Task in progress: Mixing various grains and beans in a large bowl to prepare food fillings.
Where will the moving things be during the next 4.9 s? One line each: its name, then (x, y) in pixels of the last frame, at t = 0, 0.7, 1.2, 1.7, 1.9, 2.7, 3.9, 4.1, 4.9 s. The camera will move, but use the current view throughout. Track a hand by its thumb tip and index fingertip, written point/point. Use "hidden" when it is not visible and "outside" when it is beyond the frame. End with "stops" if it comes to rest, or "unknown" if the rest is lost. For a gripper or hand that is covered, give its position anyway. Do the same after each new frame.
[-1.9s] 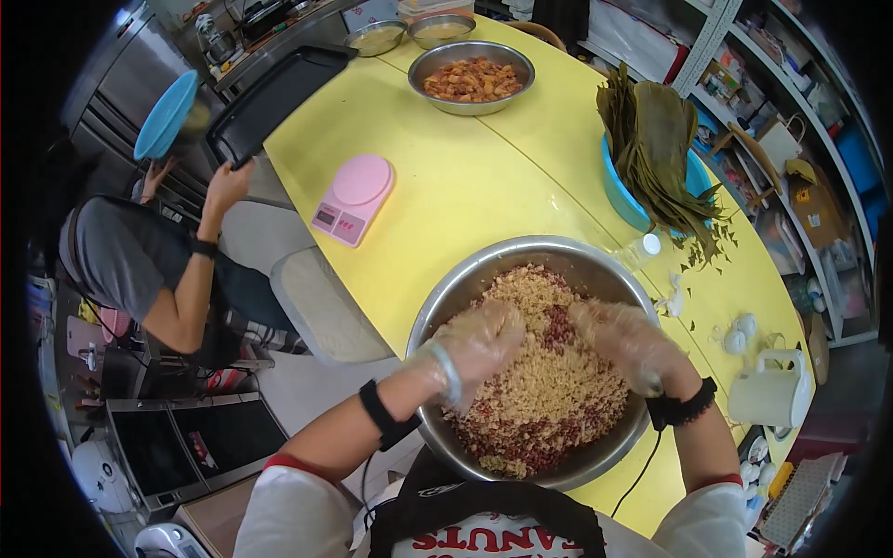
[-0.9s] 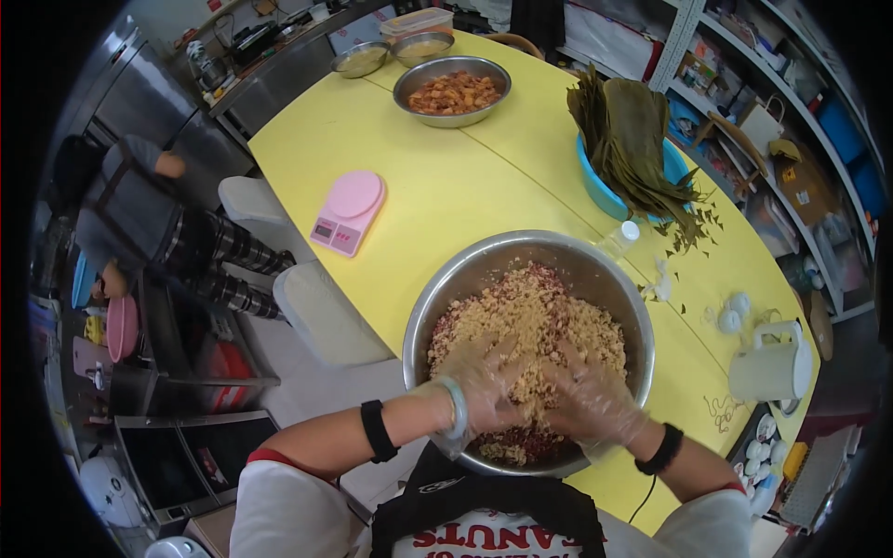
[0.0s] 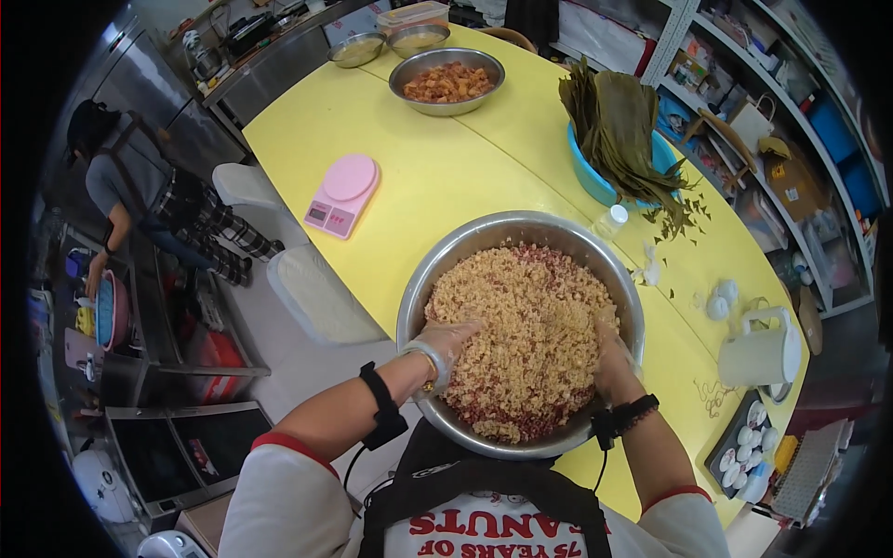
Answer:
left hand: (480, 329)/(475, 324) (497, 304)/(482, 302) (469, 325)/(470, 338) (490, 276)/(510, 302) (478, 333)/(496, 355) (495, 268)/(501, 291) (503, 252)/(502, 263) (502, 281)/(504, 263) (502, 252)/(497, 270)
right hand: (600, 316)/(581, 317) (615, 309)/(591, 321) (588, 339)/(559, 339) (632, 297)/(592, 324) (593, 353)/(557, 361) (634, 362)/(589, 374) (608, 387)/(579, 378) (580, 367)/(554, 347) (599, 344)/(577, 335)

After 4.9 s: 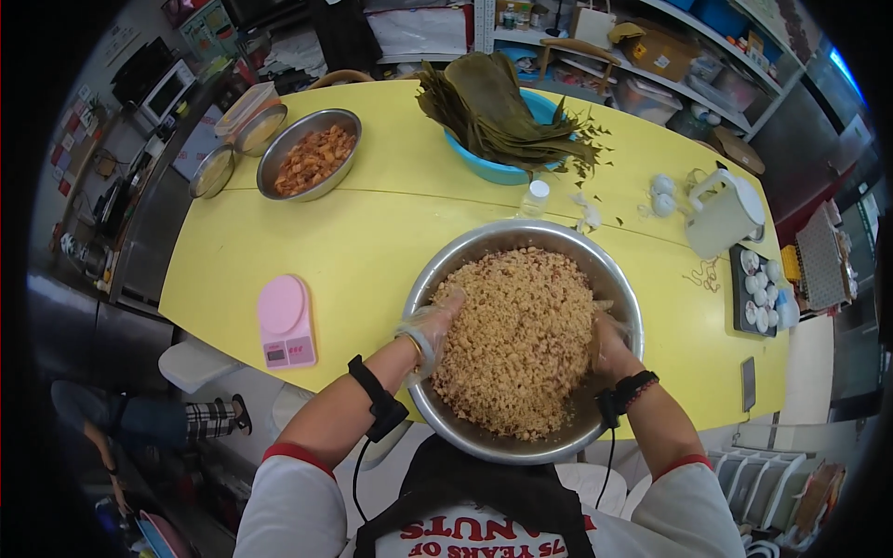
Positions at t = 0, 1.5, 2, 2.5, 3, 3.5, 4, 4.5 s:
rice and red bean mixture: (515, 342) (517, 339) (512, 347) (517, 330) (510, 345) (510, 324) (513, 338) (516, 340)
left hand: (460, 289)/(462, 304) (471, 289)/(459, 292) (481, 298)/(467, 314) (459, 325)/(481, 287) (481, 291)/(475, 271) (507, 390)/(503, 329) (481, 342)/(445, 319) (480, 311)/(471, 318)
right hand: (588, 306)/(564, 310) (587, 289)/(576, 275) (560, 317)/(554, 316) (564, 286)/(553, 264) (534, 280)/(521, 277) (551, 383)/(526, 347) (578, 326)/(586, 294) (578, 298)/(551, 307)

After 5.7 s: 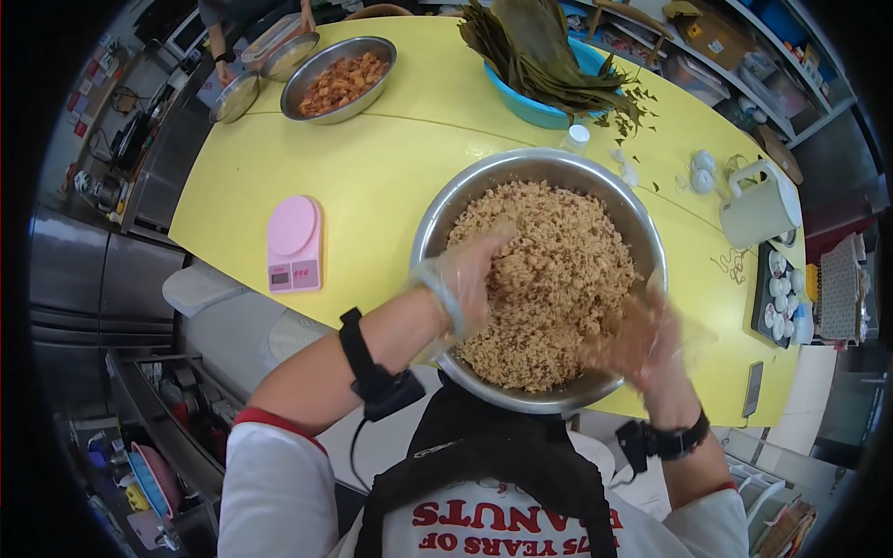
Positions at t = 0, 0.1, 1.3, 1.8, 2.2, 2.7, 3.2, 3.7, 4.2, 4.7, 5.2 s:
left hand: (512, 234)/(527, 245) (507, 253)/(520, 262) (514, 306)/(545, 315) (504, 230)/(527, 237) (528, 253)/(520, 255) (508, 268)/(500, 254) (495, 236)/(475, 215) (511, 230)/(502, 194) (548, 245)/(532, 228) (492, 303)/(522, 258) (476, 264)/(454, 252)
right hand: (649, 272)/(595, 280) (637, 306)/(597, 320) (572, 317)/(532, 307) (645, 258)/(616, 253) (585, 267)/(576, 269) (603, 261)/(611, 242) (575, 286)/(571, 262) (550, 217)/(543, 199) (574, 256)/(565, 238) (583, 281)/(566, 252) (597, 239)/(593, 243)

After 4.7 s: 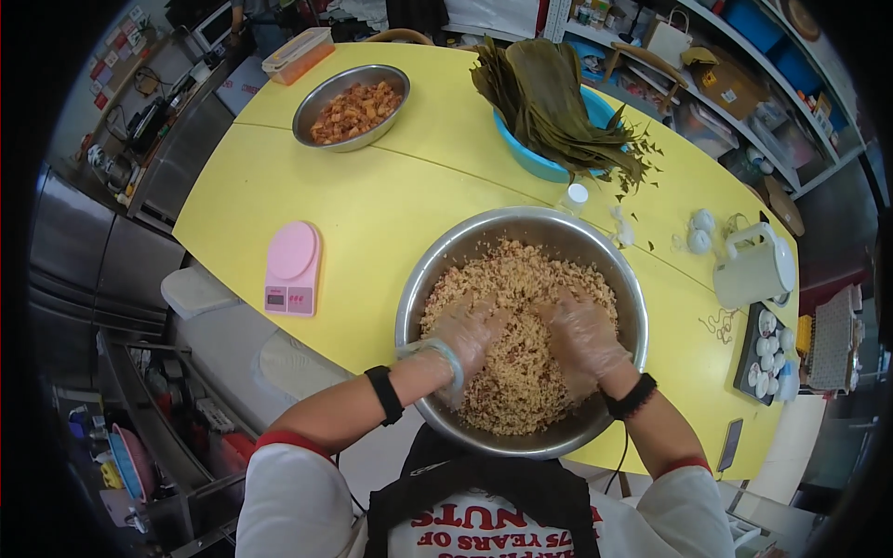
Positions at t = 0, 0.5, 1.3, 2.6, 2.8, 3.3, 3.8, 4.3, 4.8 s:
left hand: (470, 353)/(503, 312) (459, 313)/(440, 297) (462, 261)/(451, 284) (494, 273)/(481, 259) (503, 279)/(493, 279) (494, 395)/(510, 335) (497, 323)/(496, 290) (530, 272)/(517, 263) (538, 273)/(527, 278)
right hand: (560, 338)/(546, 309) (580, 295)/(576, 298) (575, 283)/(573, 278) (536, 272)/(525, 260) (544, 292)/(515, 277) (546, 395)/(531, 349) (571, 377)/(573, 342) (604, 358)/(578, 352) (574, 336)/(543, 336)

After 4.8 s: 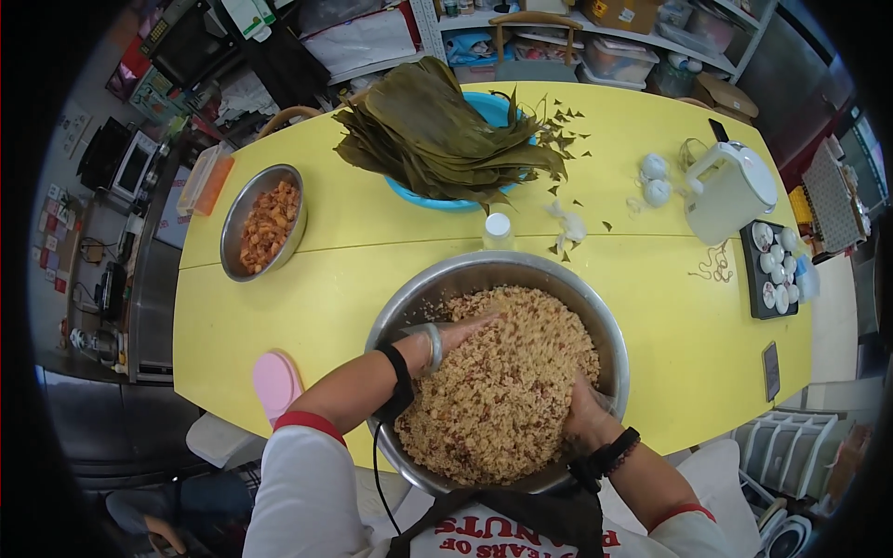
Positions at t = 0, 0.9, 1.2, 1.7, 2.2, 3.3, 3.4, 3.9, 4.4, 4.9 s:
rice and red bean mixture: (497, 385) (488, 383) (484, 383) (488, 382) (468, 395) (472, 401) (474, 403) (485, 380) (477, 400) (475, 390)
left hand: (493, 318)/(491, 317) (422, 398)/(419, 381) (407, 388)/(432, 392) (419, 363)/(433, 364) (452, 387)/(457, 366) (430, 367)/(472, 364) (420, 373)/(449, 363) (450, 402)/(470, 404) (417, 405)/(442, 400) (440, 390)/(481, 380)
right hand: (557, 360)/(529, 369) (562, 335)/(561, 302) (560, 333)/(533, 309) (511, 321)/(505, 330) (541, 354)/(524, 339) (534, 332)/(500, 346) (560, 346)/(527, 355) (556, 372)/(524, 391) (582, 363)/(541, 389) (533, 373)/(486, 392)

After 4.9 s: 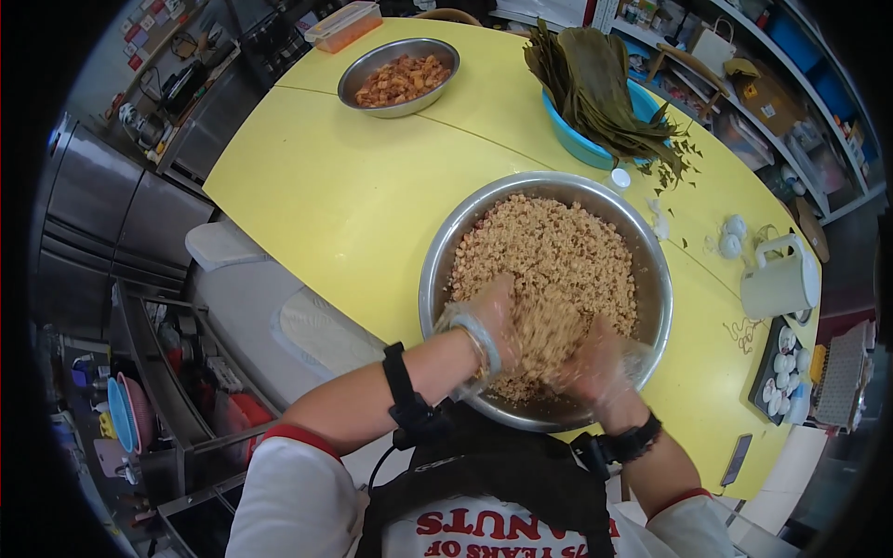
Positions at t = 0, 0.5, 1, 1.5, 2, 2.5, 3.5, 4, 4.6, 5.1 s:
rice and red bean mixture: (543, 296) (547, 297) (544, 297) (531, 300) (538, 296) (539, 308) (551, 313) (547, 307) (534, 306) (535, 309)
left hand: (519, 276)/(553, 290) (507, 241)/(502, 260) (546, 277)/(538, 283) (486, 267)/(466, 238) (539, 304)/(525, 297) (551, 230)/(517, 225) (488, 287)/(476, 289) (512, 264)/(506, 273) (602, 351)/(546, 276) (580, 350)/(541, 283)
right hand: (597, 308)/(547, 306) (616, 257)/(600, 259) (587, 319)/(581, 292) (585, 241)/(593, 255) (588, 315)/(579, 306) (562, 228)/(569, 234) (618, 292)/(621, 276) (595, 268)/(581, 261) (593, 225)/(579, 223) (603, 215)/(595, 234)

